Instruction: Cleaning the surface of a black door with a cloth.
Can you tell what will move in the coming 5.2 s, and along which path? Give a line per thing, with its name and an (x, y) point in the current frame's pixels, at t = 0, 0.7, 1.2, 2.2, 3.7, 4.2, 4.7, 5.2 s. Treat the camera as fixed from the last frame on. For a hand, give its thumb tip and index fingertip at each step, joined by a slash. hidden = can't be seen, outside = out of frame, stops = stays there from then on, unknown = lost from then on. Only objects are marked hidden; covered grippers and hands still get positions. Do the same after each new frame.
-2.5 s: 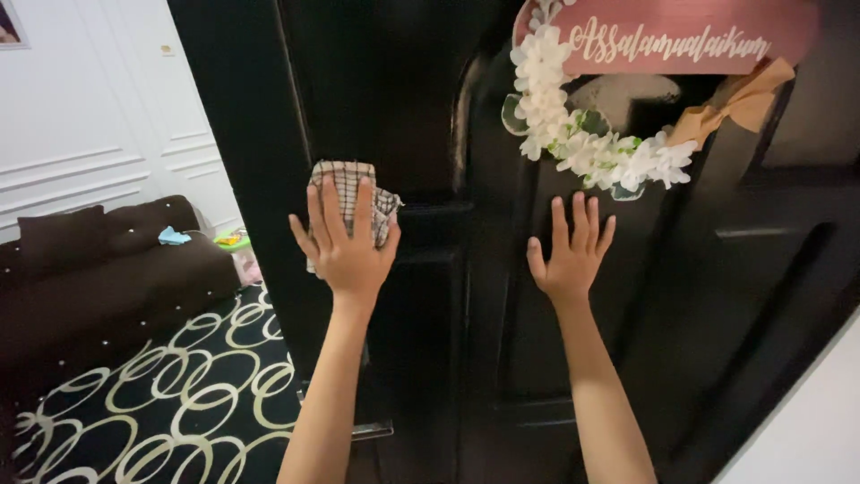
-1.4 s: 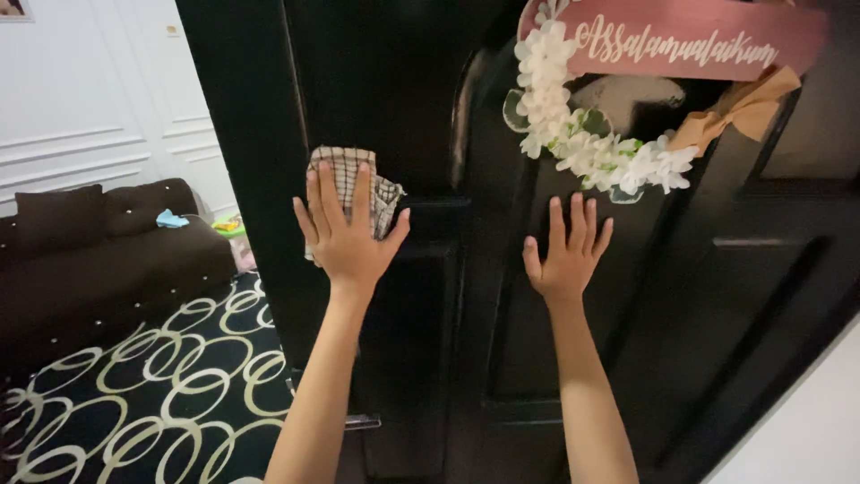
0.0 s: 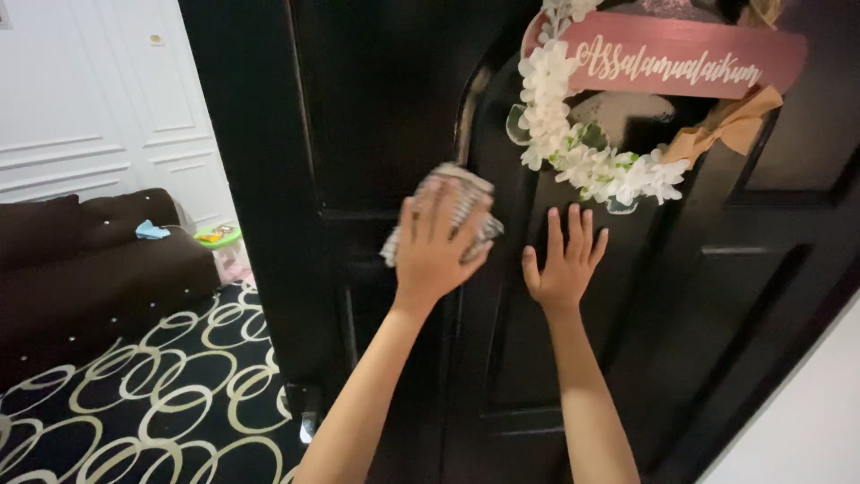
checkered cleaning cloth: (443, 218) (361, 189) (459, 227) (460, 228) (363, 88) (386, 154) (396, 114) (411, 171)
left hand: (483, 237)/(470, 191) (402, 191)/(383, 152) (492, 242)/(499, 209) (491, 251)/(499, 209) (410, 101)/(388, 47) (421, 191)/(436, 145) (381, 137)/(370, 66) (340, 202)/(345, 164)
right hand: (530, 243)/(554, 210) (530, 243)/(554, 211) (532, 241)/(554, 209) (529, 247)/(551, 214) (532, 251)/(556, 218) (520, 257)/(533, 223) (415, 182)/(408, 141) (390, 181)/(395, 185)

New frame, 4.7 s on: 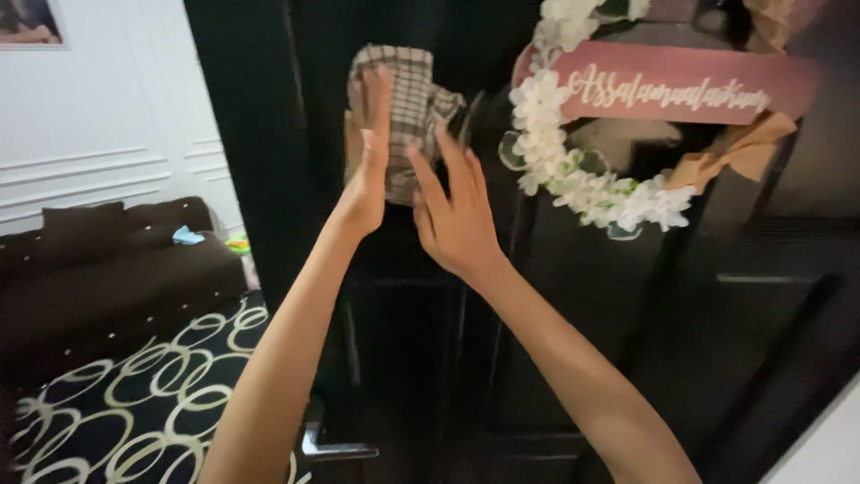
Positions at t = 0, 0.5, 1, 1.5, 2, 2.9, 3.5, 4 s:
checkered cleaning cloth: (400, 121) (416, 178) (420, 302) (423, 174) (416, 325) (412, 249) (425, 245) (409, 226)
left hand: (383, 144)/(377, 74) (346, 207)/(351, 169) (339, 208)/(339, 167) (325, 207)/(312, 167) (326, 208)/(312, 168) (326, 211)/(312, 171) (328, 216)/(313, 175) (327, 220)/(315, 181)
right hand: (419, 189)/(413, 148) (395, 187)/(400, 192) (406, 327)/(398, 322) (407, 191)/(411, 161) (410, 348)/(393, 337) (393, 281)/(377, 249) (431, 260)/(396, 248) (397, 251)/(384, 222)

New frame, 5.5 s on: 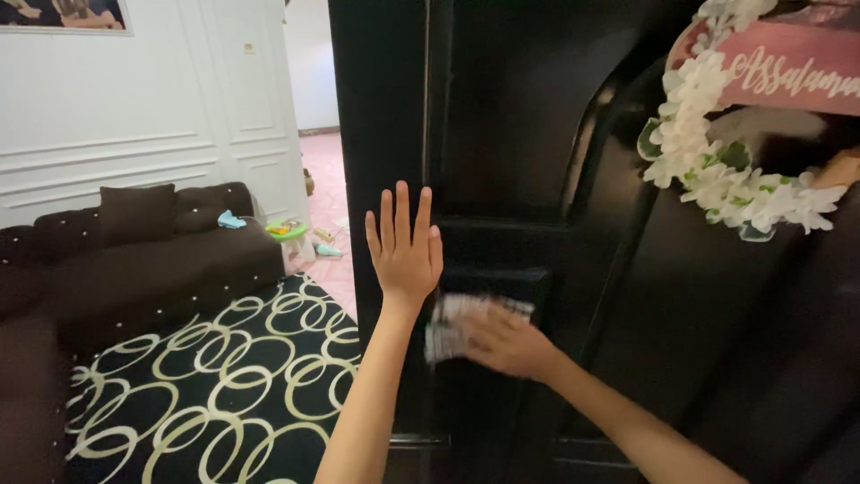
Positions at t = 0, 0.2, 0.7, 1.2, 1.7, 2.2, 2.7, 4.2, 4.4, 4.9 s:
checkered cleaning cloth: (473, 327) (483, 363) (564, 151) (485, 194) (590, 242) (543, 323) (508, 183) (532, 238) (565, 133) (483, 194)
right hand: (476, 344)/(452, 332) (494, 384)/(478, 380) (564, 181)/(545, 156) (454, 225)/(455, 211) (567, 263)/(569, 255) (538, 343)/(517, 333) (475, 208)/(464, 175) (515, 261)/(516, 259) (549, 166)/(530, 139) (459, 209)/(447, 185)

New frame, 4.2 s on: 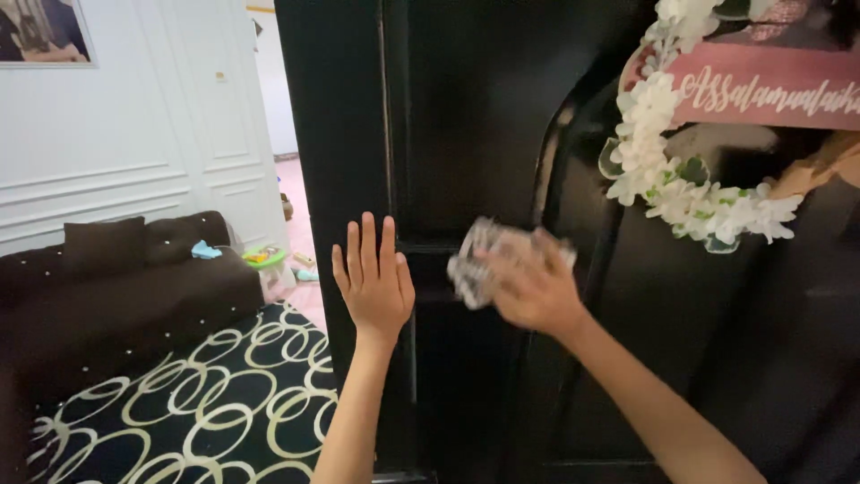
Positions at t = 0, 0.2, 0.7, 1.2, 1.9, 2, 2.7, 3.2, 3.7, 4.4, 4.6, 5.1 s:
checkered cleaning cloth: (505, 261) (529, 160) (453, 221) (568, 264) (559, 240) (550, 210) (512, 219) (464, 353) (522, 188) (529, 215) (565, 232) (534, 401)
left hand: (396, 253)/(386, 219) (395, 254)/(386, 221) (390, 254)/(382, 220) (394, 254)/(386, 218) (398, 252)/(390, 215) (398, 252)/(390, 217) (391, 255)/(377, 221) (389, 256)/(374, 221) (393, 256)/(377, 221) (387, 256)/(369, 223) (388, 257)/(370, 222) (395, 263)/(386, 227)
right hand: (490, 285)/(492, 283) (516, 192)/(496, 167) (431, 236)/(417, 214) (549, 294)/(545, 266) (536, 271)/(524, 247) (523, 244)/(514, 216) (501, 246)/(492, 227) (458, 368)/(445, 358) (491, 214)/(500, 173) (512, 236)/(511, 210) (545, 253)/(553, 230) (544, 423)/(527, 419)

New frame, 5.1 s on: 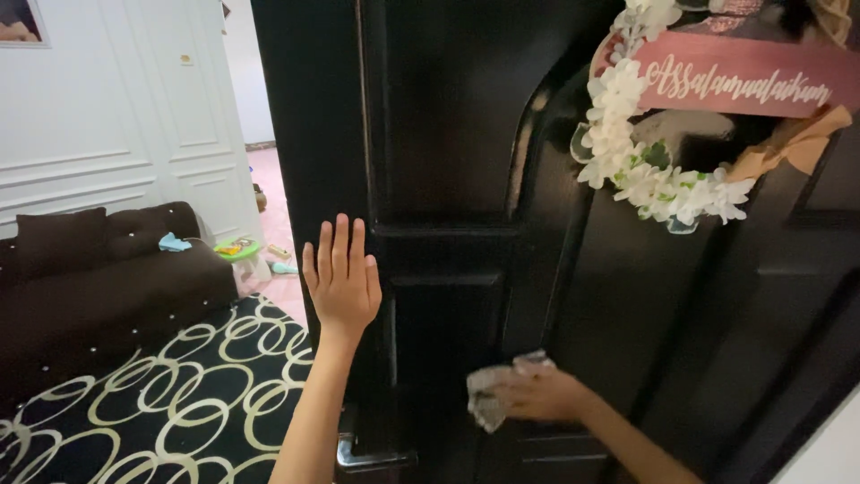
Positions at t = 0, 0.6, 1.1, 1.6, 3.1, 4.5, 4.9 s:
checkered cleaning cloth: (507, 387) (441, 269) (459, 237) (471, 328) (540, 243) (510, 235) (568, 257)
right hand: (516, 407)/(500, 404) (430, 295)/(415, 282) (458, 264)/(440, 252) (473, 351)/(453, 340) (527, 279)/(535, 244) (488, 255)/(543, 214) (550, 253)/(601, 238)

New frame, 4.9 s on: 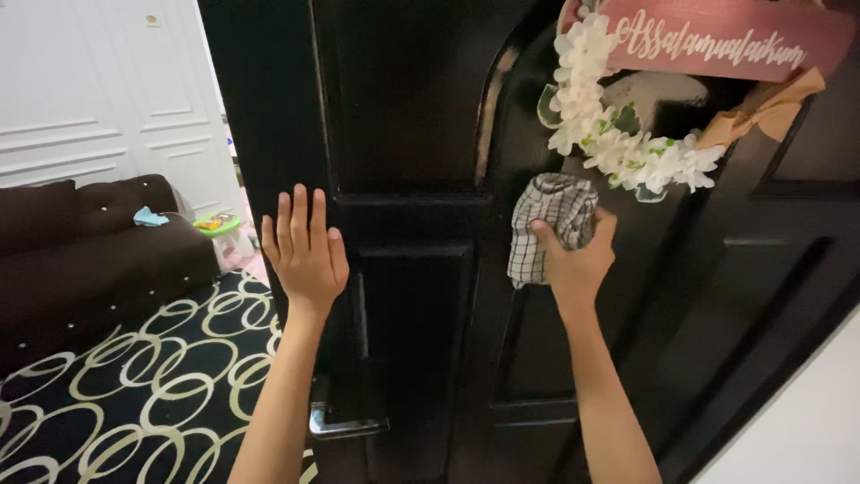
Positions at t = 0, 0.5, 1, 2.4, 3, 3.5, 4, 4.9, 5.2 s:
checkered cleaning cloth: (552, 227) (475, 194) (383, 208) (474, 197) (474, 359) (503, 214) (397, 193) (501, 232) (482, 210)
right hand: (534, 223)/(587, 208) (487, 228)/(497, 194) (395, 221)/(380, 203) (474, 193)/(458, 191) (462, 379)/(453, 375) (493, 222)/(497, 219) (392, 212)/(383, 186) (496, 234)/(487, 228) (483, 218)/(483, 210)

